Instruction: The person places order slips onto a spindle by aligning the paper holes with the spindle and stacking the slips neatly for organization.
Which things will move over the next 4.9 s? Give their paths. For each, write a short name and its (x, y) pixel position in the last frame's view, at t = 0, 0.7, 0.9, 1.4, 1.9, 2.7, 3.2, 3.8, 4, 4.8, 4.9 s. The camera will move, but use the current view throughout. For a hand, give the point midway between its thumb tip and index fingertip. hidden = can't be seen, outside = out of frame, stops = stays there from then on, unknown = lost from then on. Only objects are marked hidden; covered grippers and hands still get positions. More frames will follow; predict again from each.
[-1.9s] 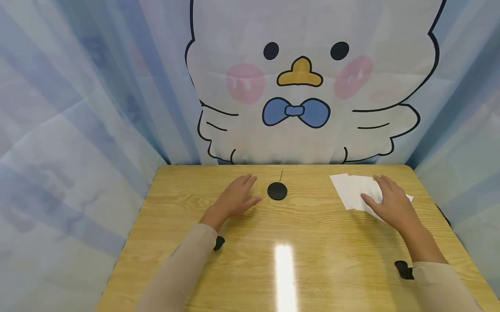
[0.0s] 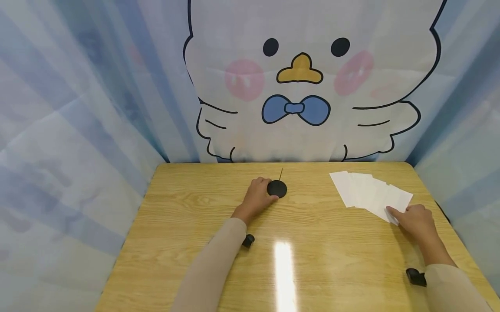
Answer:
white paper order slip: (397, 205) (388, 203) (389, 203) (394, 202) (391, 201) (388, 192) (381, 185) (366, 176) (358, 172) (329, 165) (326, 165)
right hand: (396, 214) (397, 208) (398, 208) (398, 208) (402, 205) (396, 197) (388, 190) (374, 181) (367, 176) (339, 169) (335, 169)

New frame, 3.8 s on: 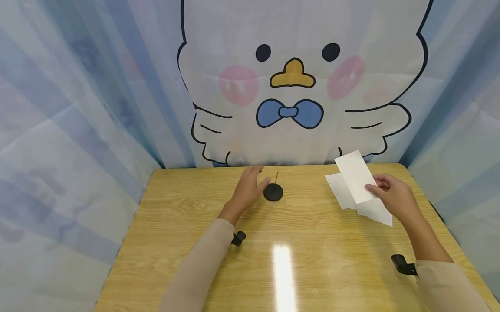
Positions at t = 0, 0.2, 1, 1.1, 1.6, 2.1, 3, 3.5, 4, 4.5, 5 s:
white paper order slip: (357, 177) (349, 173) (320, 166) (317, 166) (307, 169) (302, 172) (299, 171) (298, 172) (297, 173) (298, 174) (296, 180)
left hand: (269, 172) (274, 168) (288, 155) (288, 153) (287, 154) (282, 159) (278, 163) (277, 166) (277, 166) (277, 167) (276, 172)
right hand: (368, 182) (361, 177) (333, 171) (329, 170) (319, 172) (313, 172) (310, 168) (309, 169) (309, 170) (309, 173) (307, 177)

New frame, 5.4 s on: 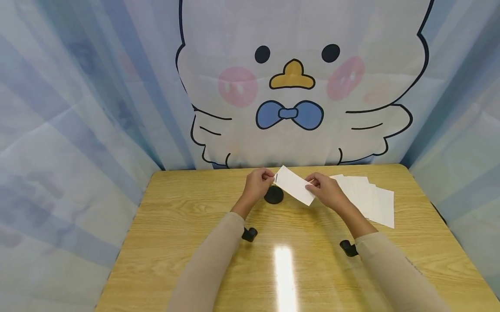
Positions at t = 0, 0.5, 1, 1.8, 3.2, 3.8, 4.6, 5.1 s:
white paper order slip: (295, 185) (293, 193) (291, 200) (290, 205) stops
left hand: (276, 177) (276, 180) (275, 184) (276, 188) (274, 192) stops
right hand: (306, 183) (304, 193) (302, 202) (301, 208) (347, 202) (371, 206) (386, 211) (385, 213)

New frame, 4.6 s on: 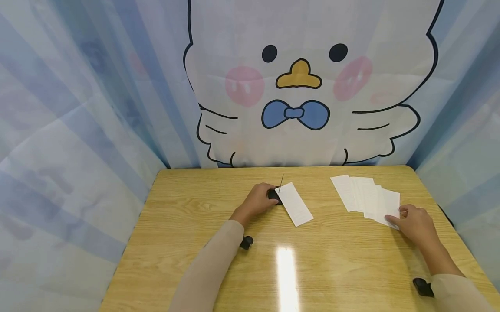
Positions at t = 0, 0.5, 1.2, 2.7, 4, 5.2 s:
white paper order slip: (388, 208) (388, 206) (387, 207) (384, 205) (380, 203) (367, 199)
right hand: (392, 212) (390, 214) (391, 214) (386, 214) (390, 209) (381, 201)

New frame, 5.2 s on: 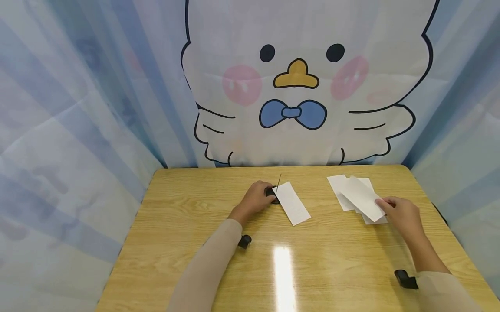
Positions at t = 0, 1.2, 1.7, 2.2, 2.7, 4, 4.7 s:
white paper order slip: (363, 198) (327, 177) (307, 174) (303, 173) (301, 177) (301, 179) (300, 180)
left hand: (276, 190) (281, 169) stops
right hand: (377, 200) (343, 181) (323, 177) (318, 175) (314, 179) (312, 183) (311, 185)

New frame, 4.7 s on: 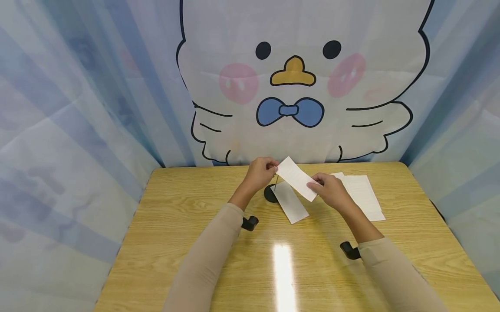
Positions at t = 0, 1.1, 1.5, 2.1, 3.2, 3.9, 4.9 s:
white paper order slip: (298, 179) (297, 183) (296, 189) (294, 199) stops
left hand: (280, 167) (280, 170) (280, 174) (280, 181) (276, 185) (276, 191) (276, 193)
right hand: (309, 183) (307, 187) (307, 194) (305, 205) (311, 206) (341, 192) (372, 210)

